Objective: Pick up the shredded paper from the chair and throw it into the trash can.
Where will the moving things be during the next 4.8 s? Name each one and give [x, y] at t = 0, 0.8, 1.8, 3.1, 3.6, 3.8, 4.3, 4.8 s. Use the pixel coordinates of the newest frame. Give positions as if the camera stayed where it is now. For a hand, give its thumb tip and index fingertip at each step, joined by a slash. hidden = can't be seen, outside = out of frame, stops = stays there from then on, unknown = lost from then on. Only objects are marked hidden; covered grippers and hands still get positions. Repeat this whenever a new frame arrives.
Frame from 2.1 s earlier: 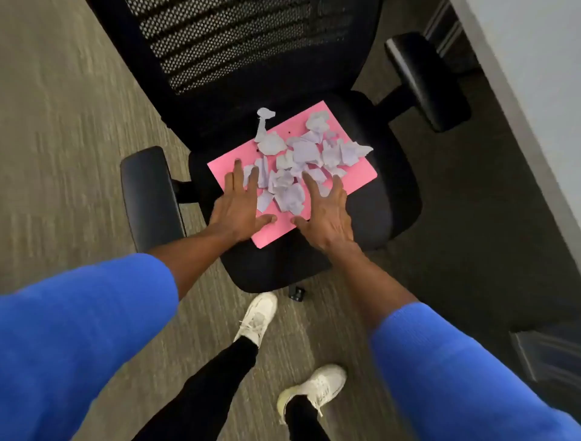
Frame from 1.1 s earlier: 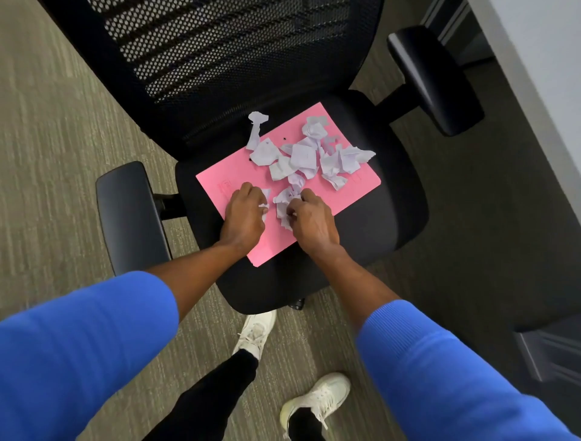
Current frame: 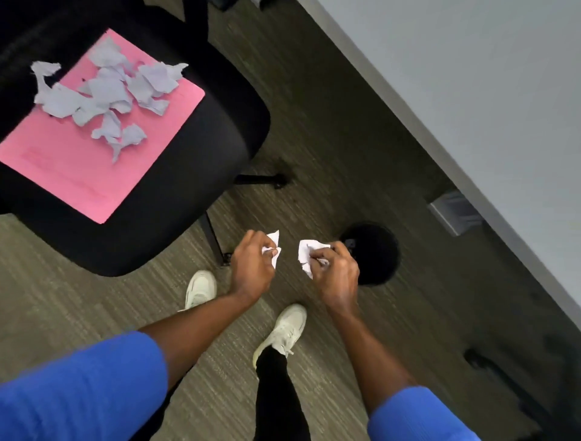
bunch of white paper scraps: [271, 248] [363, 248] hidden hidden hidden hidden hidden hidden
bunch of white paper scraps: [311, 256] [373, 261] [357, 251] [357, 251] [357, 251] [357, 251] [357, 251] hidden
bunch of white paper scraps: [116, 132] [116, 132] [116, 132] [116, 123] [109, 129] [117, 142] [161, 180] [306, 230]
bunch of white paper scraps: [156, 84] [156, 84] [156, 84] [143, 87] [154, 112] [167, 120] [251, 187] [345, 253]
left hand: [272, 251]/[271, 251] [370, 255]/[358, 247] [301, 233]/[297, 238] [133, 134]/[101, 102] [107, 148]/[108, 137] [101, 153]/[105, 147] [148, 189]/[148, 188] [296, 237]/[299, 232]
right hand: [314, 261]/[313, 253] [381, 265]/[380, 257] [316, 230]/[316, 211] [133, 116]/[125, 79] [150, 118]/[145, 112] [159, 127]/[152, 117] [238, 188]/[240, 180] [333, 253]/[338, 245]

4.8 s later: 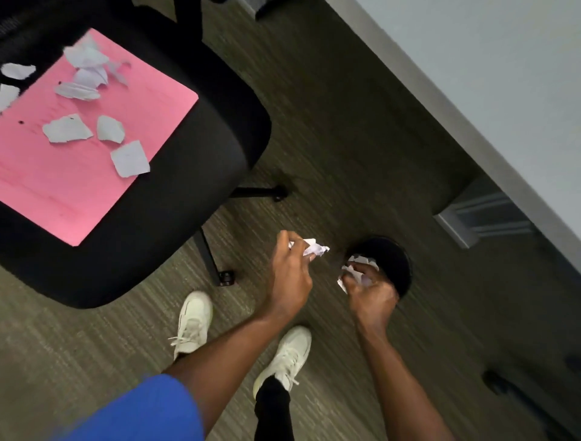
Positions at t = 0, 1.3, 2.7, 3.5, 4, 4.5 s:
bunch of white paper scraps: [313, 247] [361, 263] stops
bunch of white paper scraps: [11, 86] [11, 86] [11, 86] [37, 68] [50, 99] [66, 80]
bunch of white paper scraps: [89, 91] [89, 91] [89, 91] [90, 106] [113, 116] [122, 120]
left hand: [303, 255]/[306, 249] [345, 275]/[344, 276] [72, 120]/outside [72, 119]/[34, 73] outside/[11, 90] [7, 81]/[24, 67]
right hand: [344, 272]/[350, 263] [359, 280]/[374, 265] [104, 150]/[75, 55] [96, 129]/[60, 81] [99, 107]/[96, 100] [100, 115]/[102, 106]

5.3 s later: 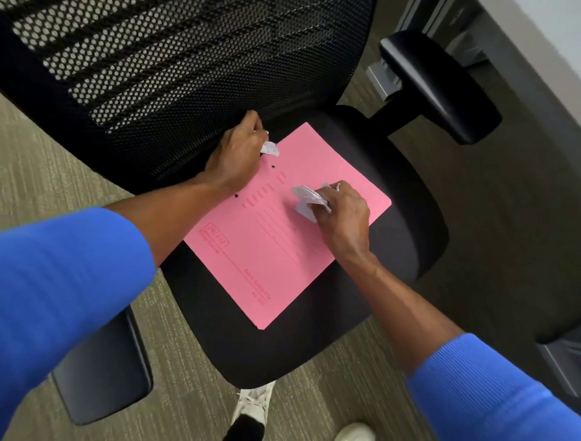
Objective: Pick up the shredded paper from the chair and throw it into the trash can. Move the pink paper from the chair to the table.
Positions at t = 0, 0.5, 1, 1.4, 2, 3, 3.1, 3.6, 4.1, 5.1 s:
pink paper folder: [283, 223] [283, 223] [283, 223] [283, 223] [283, 223] [283, 223] [283, 223] [283, 223] [283, 221] [342, 332]
bunch of white paper scraps: [269, 148] [380, 232] [450, 352] [474, 398] [460, 383] stops
bunch of white paper scraps: [311, 201] [407, 267] [473, 385] [483, 405] [458, 387] stops
left hand: [250, 147]/[257, 140] [374, 238]/[391, 230] [462, 363]/[462, 358] [508, 423]/[499, 409] [496, 425]/[484, 404] [454, 389]/[445, 388] [434, 378]/[425, 377] [323, 265]/[317, 263] [243, 212]/[218, 187] [284, 333]/[287, 323]
right hand: [316, 202]/[315, 197] [422, 277]/[432, 274] [502, 408]/[502, 405] [515, 440]/[519, 435] outside/[511, 419] [472, 398]/[472, 385] [464, 385]/[466, 373] [354, 322]/[364, 306] [307, 277]/[331, 272] [402, 398]/[415, 400]

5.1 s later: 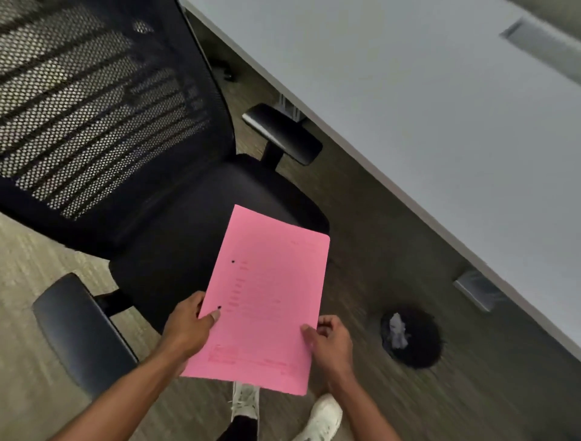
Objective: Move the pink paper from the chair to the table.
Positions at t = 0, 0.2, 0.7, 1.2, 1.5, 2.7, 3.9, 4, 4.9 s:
pink paper folder: [263, 302] [289, 310] [395, 334] [455, 305] [459, 262] [463, 55] [464, 18] [466, 19] [465, 12]
left hand: [219, 310]/[220, 303] [233, 315]/[238, 305] [329, 352]/[324, 334] [376, 316]/[375, 304] [388, 266]/[395, 250] [409, 47]/[408, 42] [439, 10]/outside [439, 9]/outside [440, 13]/[427, 0]
right hand: [305, 328]/[313, 326] [331, 343]/[341, 342] [472, 389]/[488, 371] [542, 371]/[558, 345] [533, 313]/[548, 295] [503, 91]/[519, 71] [474, 41]/[496, 34] [473, 42]/[494, 37] [483, 52]/[497, 46]

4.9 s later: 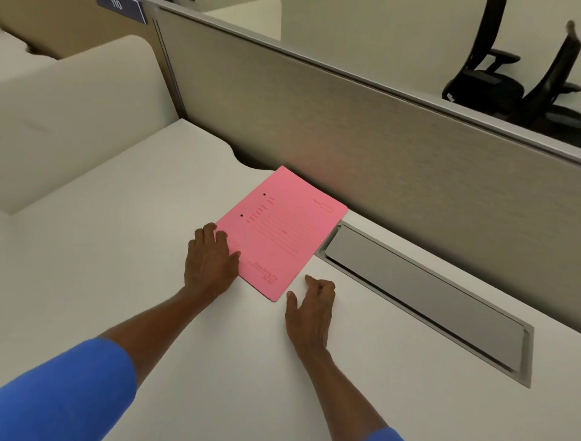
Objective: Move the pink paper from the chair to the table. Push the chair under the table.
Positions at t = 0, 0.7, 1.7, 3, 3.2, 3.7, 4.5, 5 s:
left hand: [234, 256]/[220, 241] outside outside unknown
right hand: [291, 295]/[308, 278] outside outside unknown

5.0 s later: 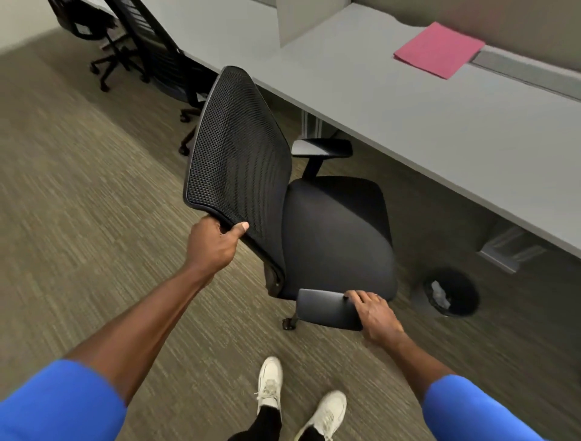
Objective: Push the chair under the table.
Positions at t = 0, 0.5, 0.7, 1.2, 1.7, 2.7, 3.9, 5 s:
black mesh office chair: [290, 223] [312, 231] [320, 236] [340, 235] [328, 242] [346, 231] [381, 191] [389, 185]
left hand: [247, 222]/[240, 231] [307, 245]/[291, 259] [331, 261]/[312, 272] [303, 284]/[312, 280] [243, 185]/[234, 181] [279, 182]/[275, 156] [362, 117]/[347, 99] [372, 104]/[357, 89]
right hand: [360, 320]/[347, 295] [413, 317]/[396, 289] [402, 337]/[389, 298] [324, 307]/[353, 265] [342, 257]/[366, 264] [407, 228]/[409, 245] [479, 144]/[480, 160] [486, 128]/[487, 146]

